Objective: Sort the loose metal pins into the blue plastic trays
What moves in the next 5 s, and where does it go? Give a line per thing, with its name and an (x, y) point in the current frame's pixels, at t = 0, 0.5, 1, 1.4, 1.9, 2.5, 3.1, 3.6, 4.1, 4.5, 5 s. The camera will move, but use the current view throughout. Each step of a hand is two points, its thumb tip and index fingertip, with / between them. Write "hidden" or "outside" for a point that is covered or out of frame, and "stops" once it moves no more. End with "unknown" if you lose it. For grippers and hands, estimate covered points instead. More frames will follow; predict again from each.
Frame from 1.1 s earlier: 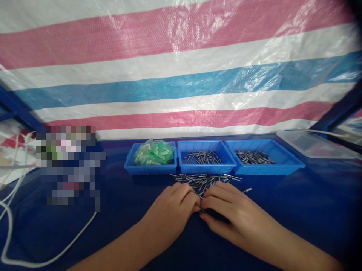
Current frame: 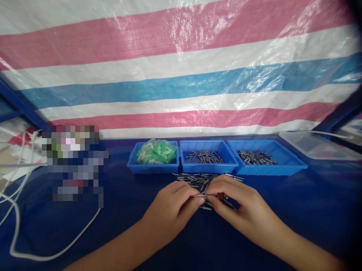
thin silver metal pin: (203, 196) (260, 144) hidden hidden hidden hidden hidden hidden hidden hidden hidden
left hand: (201, 199)/(202, 204) (203, 216)/(206, 210) (197, 195)/(201, 195) (204, 199)/(204, 196) (198, 194)/(198, 187) (198, 193)/(199, 184) (195, 201)/(197, 198) (195, 194)/(195, 193) (200, 198)/(202, 192) (205, 199)/(202, 198) (200, 192)/(198, 192)
right hand: (213, 199)/(208, 202) (264, 147)/(268, 151) (212, 199)/(207, 195) (210, 194)/(208, 196) (209, 198)/(205, 202) (212, 193)/(212, 198) (248, 150)/(247, 146) (212, 199)/(210, 198) (212, 193)/(209, 194) (212, 195)/(211, 197) (214, 194)/(211, 197)

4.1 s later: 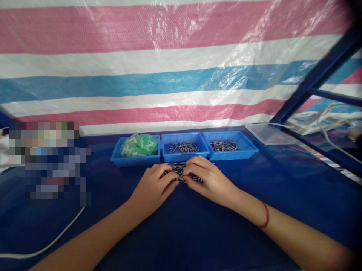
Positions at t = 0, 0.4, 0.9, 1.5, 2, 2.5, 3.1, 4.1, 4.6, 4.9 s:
left hand: (177, 182)/(179, 178) (180, 183)/(178, 183) (175, 178)/(175, 178) (173, 182)/(175, 175) (173, 178)/(175, 176) (177, 179)/(177, 177) (174, 175)/(174, 176) (173, 181)/(175, 181) (177, 182)/(180, 179) (179, 184)/(181, 182)
right hand: (186, 177)/(183, 179) (184, 178)/(183, 180) (186, 177)/(184, 180) (215, 142)/(217, 139) (184, 182)/(182, 179) (182, 181)/(179, 182) (183, 177)/(181, 178) (204, 153)/(201, 141) (185, 182)/(182, 184) (185, 179)/(184, 180)

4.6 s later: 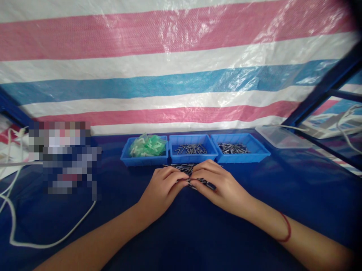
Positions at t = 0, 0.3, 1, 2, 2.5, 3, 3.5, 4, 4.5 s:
left hand: (185, 183)/(189, 180) (188, 185)/(190, 183) (184, 181)/(184, 181) (181, 183)/(181, 179) (178, 181)/(178, 181) (182, 178)/(183, 179) (183, 178)/(184, 177) (183, 180)/(183, 181) (189, 187)/(192, 184)
right hand: (194, 183)/(191, 185) (194, 180)/(193, 181) (196, 180)/(191, 181) (205, 166)/(200, 159) (195, 184)/(191, 182) (192, 187)/(187, 180) (192, 183)/(187, 180) (195, 179)/(192, 180) (193, 183)/(192, 181)

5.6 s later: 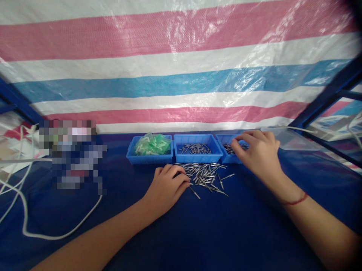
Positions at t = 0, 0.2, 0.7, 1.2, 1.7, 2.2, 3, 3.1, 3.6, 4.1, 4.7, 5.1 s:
thin silver metal pin: hidden hidden hidden hidden hidden hidden hidden (191, 175) (192, 172) (195, 176) (200, 159) hidden
left hand: (188, 183)/(190, 183) (190, 179)/(190, 179) (194, 185)/(195, 181) (189, 180)/(190, 175) (189, 179)/(190, 179) (190, 183)/(194, 181) (187, 179)/(188, 179) (188, 178)/(190, 177) (186, 176)/(188, 174) (192, 181)/(192, 181) (187, 176)/(187, 172) (181, 185)/(181, 183)
right hand: (234, 141)/(235, 141) (213, 163)/(211, 160) (203, 181)/(201, 183) (199, 184)/(193, 184) (200, 181)/(196, 179) (233, 140)/(232, 140) (200, 182)/(198, 181) (197, 186)/(194, 181) (198, 175)/(194, 175) (199, 176)/(198, 176) (209, 163)/(205, 164) (232, 141)/(232, 139)

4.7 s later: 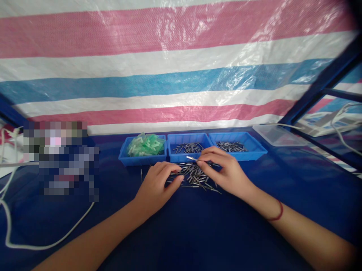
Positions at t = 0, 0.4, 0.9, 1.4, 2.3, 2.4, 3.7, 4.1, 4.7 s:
thin silver metal pin: hidden hidden (176, 166) (182, 162) (223, 133) hidden hidden hidden hidden
thin silver metal pin: (141, 176) (141, 176) (141, 176) (141, 176) (141, 176) (141, 176) (180, 169) (182, 171) (180, 168)
left hand: (180, 177)/(180, 173) (175, 186)/(175, 184) (175, 167)/(177, 169) (180, 165)/(182, 163) (139, 169)/(129, 180) (144, 174)/(133, 178) (178, 174)/(179, 175) (182, 176)/(183, 181) (176, 170)/(176, 170)
right hand: (202, 163)/(198, 164) (224, 140)/(224, 138) (179, 170)/(179, 171) (183, 160)/(183, 163) (226, 136)/(225, 138) (225, 135)/(225, 133) (185, 171)/(185, 175) (184, 172)/(184, 174) (187, 171)/(185, 173)

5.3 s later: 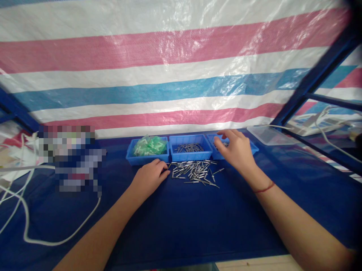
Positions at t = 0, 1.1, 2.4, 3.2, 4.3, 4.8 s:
thin silver metal pin: hidden hidden hidden (181, 167) (191, 154) hidden
left hand: (169, 171)/(167, 172) (181, 165)/(179, 165) (183, 179)/(185, 177) (179, 167)/(181, 168) (181, 169)/(182, 165) (183, 177)/(181, 176)
right hand: (217, 139)/(217, 135) (185, 164)/(182, 169) (219, 140)/(220, 135) (184, 170)/(181, 171) (196, 156)/(195, 158) (224, 139)/(225, 139)

